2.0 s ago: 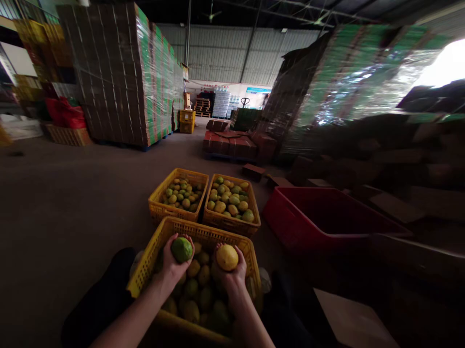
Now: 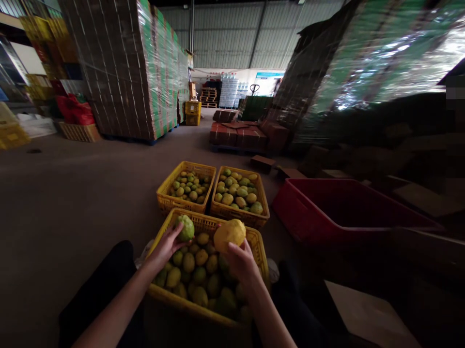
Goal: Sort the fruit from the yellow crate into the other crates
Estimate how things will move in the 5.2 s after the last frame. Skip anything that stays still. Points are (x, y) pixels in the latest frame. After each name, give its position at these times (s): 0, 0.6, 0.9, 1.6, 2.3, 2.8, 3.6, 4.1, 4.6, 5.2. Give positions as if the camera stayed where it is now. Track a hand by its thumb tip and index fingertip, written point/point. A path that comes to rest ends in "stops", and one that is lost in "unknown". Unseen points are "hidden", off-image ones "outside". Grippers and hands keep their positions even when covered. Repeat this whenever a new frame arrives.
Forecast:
bumpy green lemon: (185, 229) (205, 233) (207, 232) (205, 227) (185, 222) (189, 230) (179, 234) (175, 235) (174, 236) (177, 229)
large oval yellow lemon: (230, 236) (227, 242) (228, 241) (230, 241) (243, 232) (233, 244) (231, 245) (231, 246) (231, 245) (236, 242)
left hand: (182, 224)/(184, 223) (211, 248)/(206, 222) (213, 247)/(207, 222) (209, 236)/(199, 214) (176, 216)/(186, 211) (183, 219)/(190, 214) (179, 221)/(184, 220) (174, 223)/(180, 220) (172, 224)/(181, 217) (167, 218)/(176, 215)
right hand: (227, 243)/(230, 230) (218, 247)/(228, 229) (219, 245)/(229, 228) (218, 249)/(235, 231) (253, 239)/(253, 238) (239, 231)/(230, 233) (234, 232)/(225, 232) (234, 235)/(225, 232) (233, 236)/(224, 230) (241, 232)/(231, 228)

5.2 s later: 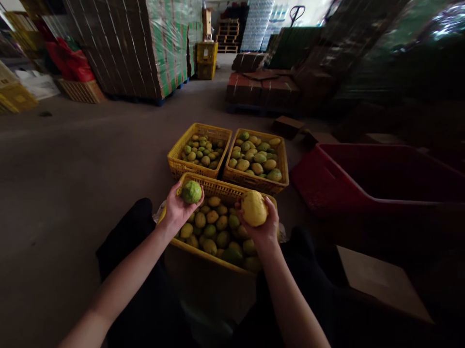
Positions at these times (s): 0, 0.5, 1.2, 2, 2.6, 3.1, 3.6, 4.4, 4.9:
bumpy green lemon: (192, 192) (200, 185) (212, 199) (191, 196) (196, 194) (198, 198) (211, 222) (213, 233) (209, 213)
large oval yellow lemon: (254, 208) (252, 199) (239, 201) (246, 212) (244, 203) (242, 208) (231, 229) (236, 239) (228, 218)
left hand: (182, 182)/(191, 179) (190, 182)/(199, 177) (217, 211)/(210, 189) (186, 184)/(198, 184) (190, 189)/(202, 189) (191, 185)/(202, 185) (207, 208)/(222, 213) (205, 218)/(219, 222) (204, 198)/(217, 202)
right hand: (262, 198)/(250, 194) (262, 196)/(248, 191) (229, 212)/(248, 193) (259, 200)/(243, 198) (256, 198)/(243, 197) (259, 196)/(242, 195) (240, 227)/(226, 214) (251, 241)/(231, 220) (239, 208)/(228, 203)

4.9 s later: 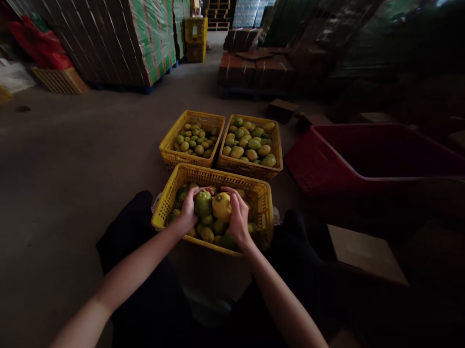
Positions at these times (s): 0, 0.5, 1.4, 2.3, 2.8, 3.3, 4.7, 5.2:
bumpy green lemon: (203, 203) (199, 190) (186, 216) (185, 211) hidden hidden hidden hidden
large oval yellow lemon: (222, 206) (223, 198) (242, 192) (236, 226) (234, 179) (232, 141) stops
round yellow lemon: hidden hidden hidden (239, 194) (239, 194) (237, 196) (264, 186) (276, 200)
left hand: (197, 188)/(210, 192) (192, 184)/(205, 186) (190, 202)/(198, 206) (189, 215)/(189, 212) (183, 207)/(184, 201) (184, 207)/(183, 203) (183, 202)/(181, 197) unknown
right hand: (232, 195)/(221, 192) (229, 189)/(221, 192) (258, 182)/(249, 184) (237, 214)/(235, 220) unknown

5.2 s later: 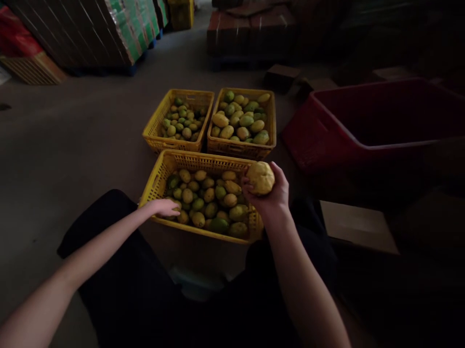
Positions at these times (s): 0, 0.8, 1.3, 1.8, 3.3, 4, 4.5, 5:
round yellow lemon: (260, 178) (316, 185) (270, 167) (219, 168) (218, 181) (189, 164) (170, 152) (197, 182)
large yellow-green lemon: (238, 213) (241, 212) (212, 164) (166, 170) (189, 178) (190, 179) (218, 166) (216, 184)
right hand: (271, 160)/(256, 162) (342, 168)/(318, 172) (286, 158)/(275, 156) (224, 154)/(213, 159) (233, 161)/(213, 169) (178, 194)/(189, 166) (203, 179)/(226, 152) (232, 175)/(218, 169)

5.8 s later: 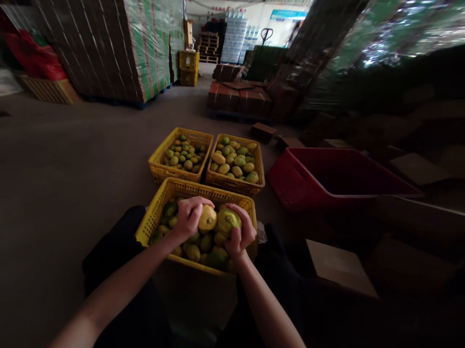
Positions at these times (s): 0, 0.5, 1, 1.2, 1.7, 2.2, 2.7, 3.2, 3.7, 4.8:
round yellow lemon: (207, 218) (208, 220) (199, 208) (201, 201) (197, 198) (200, 199) (195, 197) (198, 204) (204, 210) (204, 209)
large yellow-green lemon: (229, 222) (229, 224) (223, 214) (222, 212) (223, 208) (223, 208) (220, 211) (225, 214) (221, 223) (220, 223)
left hand: (203, 204)/(215, 210) (206, 208)/(217, 211) (196, 191)/(204, 192) (197, 188)/(204, 190) (193, 191)/(205, 193) (193, 192)/(201, 192) (192, 183)/(196, 190) (196, 183)/(205, 190) (199, 197)/(207, 201) (201, 196)/(209, 202)

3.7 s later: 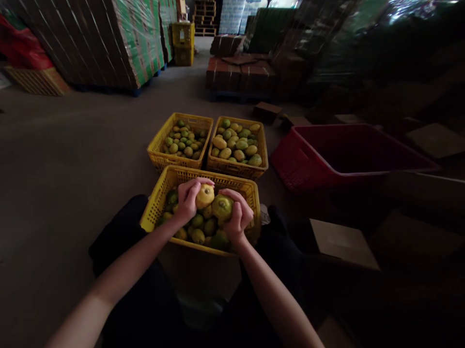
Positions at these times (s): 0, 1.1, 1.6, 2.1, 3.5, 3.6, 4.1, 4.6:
round yellow lemon: (205, 195) (205, 194) (184, 180) (170, 187) (180, 178) (183, 185) (188, 191) (196, 196)
large yellow-green lemon: (222, 207) (221, 207) (222, 190) (225, 192) (225, 189) (225, 187) (226, 191) (223, 202)
left hand: (198, 182)/(207, 186) (201, 182)/(210, 187) (170, 168)/(186, 169) (165, 176)/(172, 175) (168, 167)/(185, 168) (174, 171)/(192, 171) (180, 174)/(198, 177) (188, 181)/(195, 180)
right hand: (233, 202)/(223, 196) (231, 202)/(221, 195) (228, 180)/(226, 181) (232, 183)/(224, 182) (235, 181)/(224, 180) (234, 182)/(227, 176) (237, 180)/(225, 181) (232, 188)/(225, 192)

